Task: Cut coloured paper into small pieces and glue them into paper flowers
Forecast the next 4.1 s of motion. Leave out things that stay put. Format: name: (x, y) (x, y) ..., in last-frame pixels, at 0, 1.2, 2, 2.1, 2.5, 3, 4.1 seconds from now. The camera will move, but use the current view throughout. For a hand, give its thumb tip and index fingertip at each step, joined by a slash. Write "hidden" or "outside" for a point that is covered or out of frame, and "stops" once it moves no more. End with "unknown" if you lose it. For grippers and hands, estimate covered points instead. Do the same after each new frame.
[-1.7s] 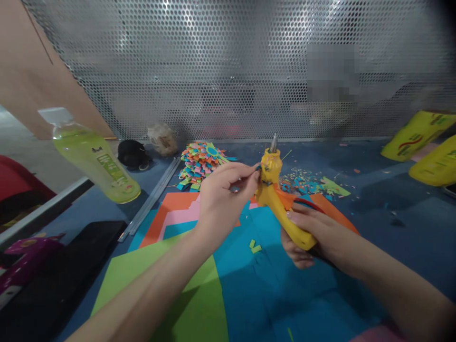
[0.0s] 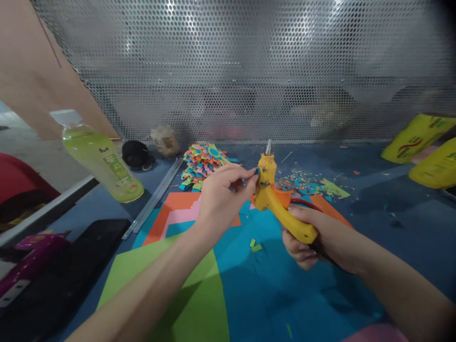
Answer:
yellow hot glue gun: (276, 199) (271, 202) (294, 190) (297, 191) (290, 200) (343, 148) hidden
left hand: (253, 179)/(258, 179) (252, 182)/(256, 189) (258, 164)/(261, 165) (258, 167)/(263, 168) (256, 173)/(260, 179) (249, 160)/(247, 165) (296, 159)/(294, 153)
right hand: (281, 207)/(305, 242) (280, 216)/(285, 226) (299, 204)/(314, 235) (299, 204)/(310, 234) (286, 213)/(303, 241) (323, 169)/(328, 187) unknown

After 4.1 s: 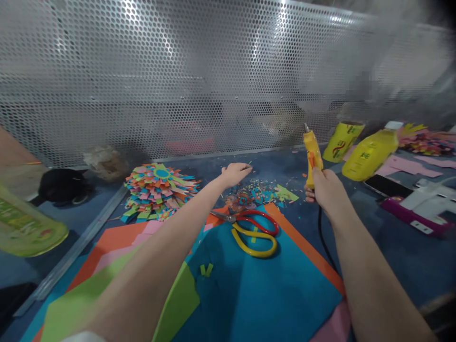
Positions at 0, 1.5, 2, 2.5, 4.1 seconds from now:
yellow hot glue gun: hidden (304, 203) (311, 212) stops
left hand: (250, 173)/(248, 168) (226, 261)/(226, 266) unknown

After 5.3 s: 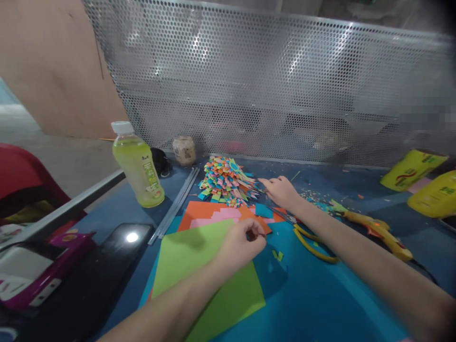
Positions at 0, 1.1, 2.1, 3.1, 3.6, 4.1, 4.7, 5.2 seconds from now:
yellow hot glue gun: (375, 230) (375, 230) (375, 230) (375, 222) (374, 225) (387, 211) (311, 198) (310, 201)
small green paper strip: hidden (292, 200) (287, 227) (280, 222) (279, 227) (280, 230) (264, 212) (263, 212)
left hand: (261, 240)/(263, 239) (244, 227)/(252, 221) (283, 226)/(284, 230) (278, 218)/(274, 219) (281, 224)/(272, 223) (280, 221)/(279, 223) (262, 211)/(261, 210) (262, 212)/(261, 211)
right hand: (262, 193)/(259, 184) (296, 201)/(302, 206) (296, 222)/(298, 230) (347, 208)/(373, 217) (360, 225)/(382, 232) (372, 205)/(388, 219) (316, 218)/(332, 211) (317, 217)/(327, 214)

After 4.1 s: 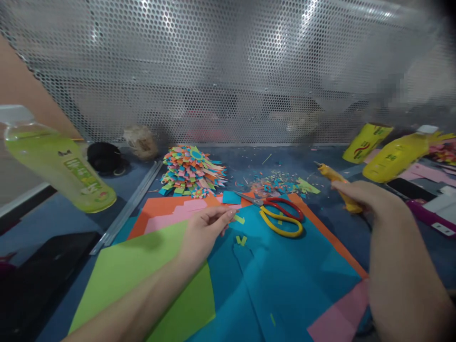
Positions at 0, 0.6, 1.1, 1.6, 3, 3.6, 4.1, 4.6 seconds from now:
yellow hot glue gun: (340, 185) (268, 182) (265, 185) (265, 186) (267, 187) (270, 186) (337, 191) (336, 194)
small green paper strip: (239, 219) (222, 203) (221, 204) (221, 204) (222, 204) (223, 200) (231, 205) (231, 206)
left hand: (237, 211)/(238, 212) (219, 202)/(220, 202) (219, 203)/(221, 202) (219, 203)/(221, 201) (218, 204)/(221, 201) (217, 199)/(219, 196) (225, 205)/(228, 200) (224, 206)/(227, 203)
right hand: (328, 181)/(340, 193) (273, 201)/(285, 193) (272, 201)/(280, 197) (274, 203)/(280, 199) (273, 203)/(279, 198) (275, 202)/(283, 194) (329, 188)/(333, 193) (277, 214)/(285, 213)

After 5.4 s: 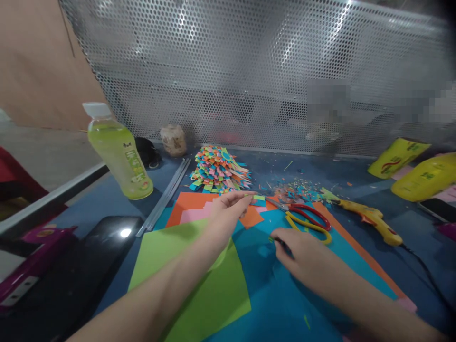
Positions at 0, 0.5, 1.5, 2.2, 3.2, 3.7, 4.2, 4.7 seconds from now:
blue paper flower with orange centre and green petals: (273, 243) (273, 218) (285, 207) (289, 210) (293, 211) (296, 205) (292, 212) (292, 211)
small green paper strip: (259, 198) (254, 192) (256, 200) (284, 221) (285, 222) (275, 206) (278, 207) (277, 208)
left hand: (255, 196)/(255, 197) (250, 191)/(250, 189) (253, 198)/(253, 196) (274, 220)/(282, 214) (274, 219)/(284, 213) (267, 203)/(268, 200) (272, 204)/(271, 205) (274, 207)/(274, 208)
right hand: (279, 242)/(271, 248) (269, 226)/(272, 217) (285, 208)/(288, 206) (288, 214)/(290, 211) (289, 215)/(290, 217) (294, 211)/(299, 207) (290, 220)/(298, 210) (289, 218)/(297, 210)

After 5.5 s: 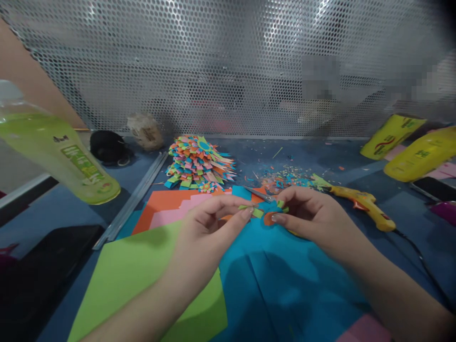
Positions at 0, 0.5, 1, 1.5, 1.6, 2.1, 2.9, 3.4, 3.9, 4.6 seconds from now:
blue paper flower with orange centre and green petals: (270, 213) (270, 213) (269, 210) (266, 232) (266, 232) (264, 232) (263, 231) (263, 221) (256, 207) (257, 213)
small green paper strip: (255, 212) (257, 212) (255, 215) (256, 235) (257, 235) (257, 234) (256, 234) (245, 229) (244, 195) (247, 205)
left hand: (251, 210)/(253, 209) (252, 212)/(255, 209) (242, 207)/(242, 202) (260, 239)/(258, 214) (258, 238)/(256, 213) (262, 233)/(253, 213) (262, 234)/(255, 213) (250, 218)/(252, 209) (245, 206)/(243, 203) (243, 207)/(243, 209)
right hand: (270, 221)/(279, 211) (269, 222)/(275, 210) (270, 215)/(276, 210) (280, 237)/(279, 242) (281, 240)/(279, 253) (280, 241)/(288, 272) (286, 242)/(282, 269) (276, 227)/(278, 237) (259, 212)/(270, 212) (257, 217)/(269, 215)

